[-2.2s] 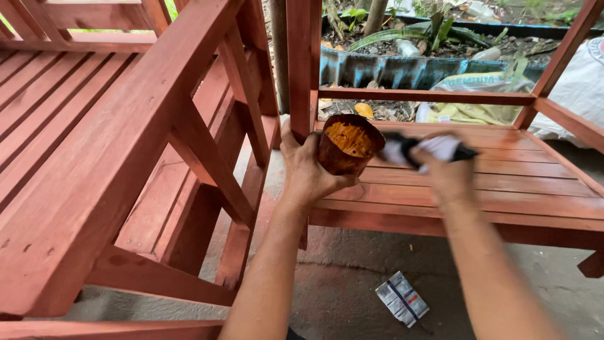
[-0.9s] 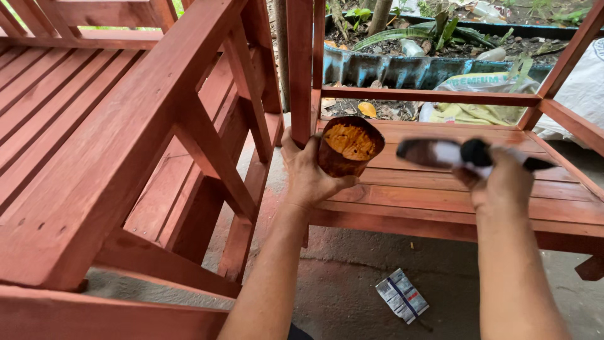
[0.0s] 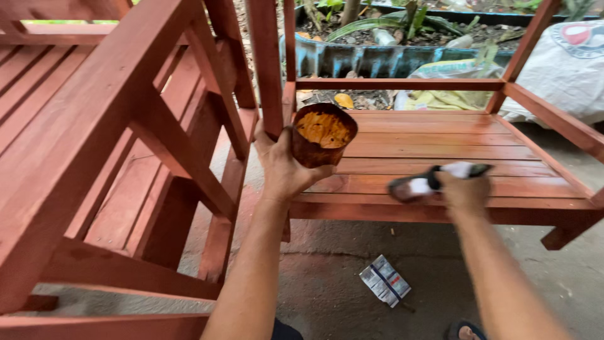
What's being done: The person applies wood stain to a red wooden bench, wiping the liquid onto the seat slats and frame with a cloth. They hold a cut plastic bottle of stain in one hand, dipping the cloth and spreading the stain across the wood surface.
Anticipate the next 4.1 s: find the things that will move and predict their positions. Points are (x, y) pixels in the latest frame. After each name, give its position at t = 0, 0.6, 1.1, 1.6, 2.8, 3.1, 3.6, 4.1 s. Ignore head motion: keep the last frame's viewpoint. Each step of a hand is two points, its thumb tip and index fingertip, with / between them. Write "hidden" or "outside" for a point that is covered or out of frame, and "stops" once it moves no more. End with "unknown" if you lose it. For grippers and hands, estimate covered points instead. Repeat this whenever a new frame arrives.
cut plastic bottle of stain: (323, 136) (324, 132) (320, 125) (318, 122) (314, 126) stops
black brush wrapped in white cloth: (434, 179) (379, 174) (348, 173) (536, 180) (536, 188) (473, 186) (516, 184) (503, 175)
left hand: (333, 167)/(299, 130) (334, 165)/(300, 123) (334, 156)/(292, 121) (334, 153)/(291, 109) (332, 152)/(289, 121) (331, 151)/(287, 122) (329, 149)/(285, 118) (330, 148)/(284, 118)
right hand: (441, 173)/(450, 172) (384, 169)/(388, 173) (353, 169)/(357, 168) (530, 173)/(549, 174) (534, 188)/(537, 185) (473, 183)/(477, 186) (519, 183)/(523, 179) (501, 176)/(508, 172)

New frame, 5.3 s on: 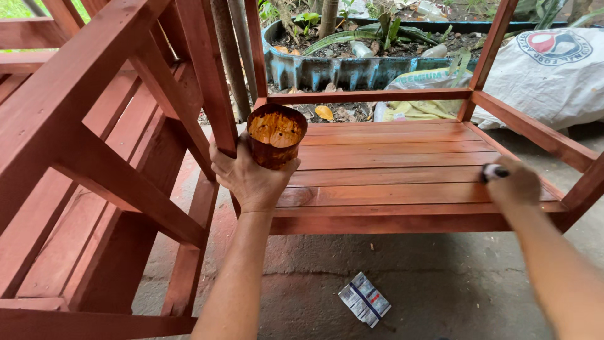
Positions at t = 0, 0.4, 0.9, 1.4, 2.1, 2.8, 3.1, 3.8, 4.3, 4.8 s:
cut plastic bottle of stain: (276, 136) (275, 137) (279, 143) (281, 146) (281, 140) (282, 140) (282, 142) stops
black brush wrapped in white cloth: (494, 173) (509, 164) (379, 165) (309, 181) (312, 176) (436, 156) (378, 165) (436, 165) (346, 181) (312, 196)
left hand: (296, 159)/(248, 133) (293, 161)/(247, 135) (297, 168)/(247, 137) (299, 173)/(252, 143) (297, 166)/(252, 138) (298, 169)/(254, 138) (298, 169)/(253, 139) (299, 173)/(253, 143) (300, 173)/(252, 142) (299, 167)/(253, 140)
right hand: (492, 173)/(494, 165) (502, 158)/(525, 149) (374, 162)/(384, 161) (290, 171)/(292, 175) (297, 166)/(301, 169) (433, 156)/(438, 151) (376, 170)/(374, 161) (436, 169)/(436, 162) (345, 181)/(346, 175) (297, 202)/(295, 192)

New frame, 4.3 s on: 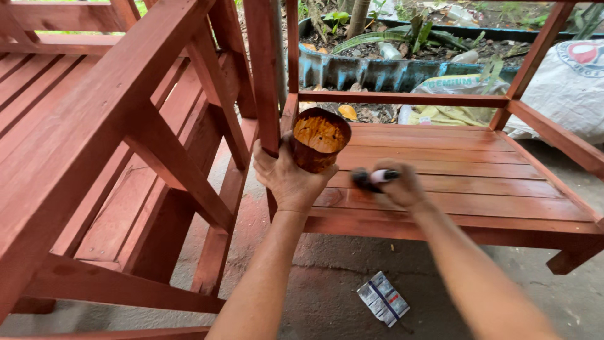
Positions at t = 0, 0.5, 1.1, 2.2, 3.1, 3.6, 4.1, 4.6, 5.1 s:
cut plastic bottle of stain: (320, 140) (321, 137) (314, 132) (314, 134) (319, 140) (321, 141) (313, 139) (313, 143) (314, 153)
black brush wrapped in white cloth: (374, 178) (339, 191) (434, 187) (454, 188) (385, 179) (420, 116) (324, 116) (327, 124) (326, 138)
right hand: (372, 179)/(373, 173) (323, 196)/(322, 186) (437, 184)/(433, 182) (446, 191)/(466, 185) (383, 178)/(389, 177) (417, 129)/(428, 110) (318, 133)/(315, 119) (319, 147)/(318, 132) (326, 153)/(314, 138)

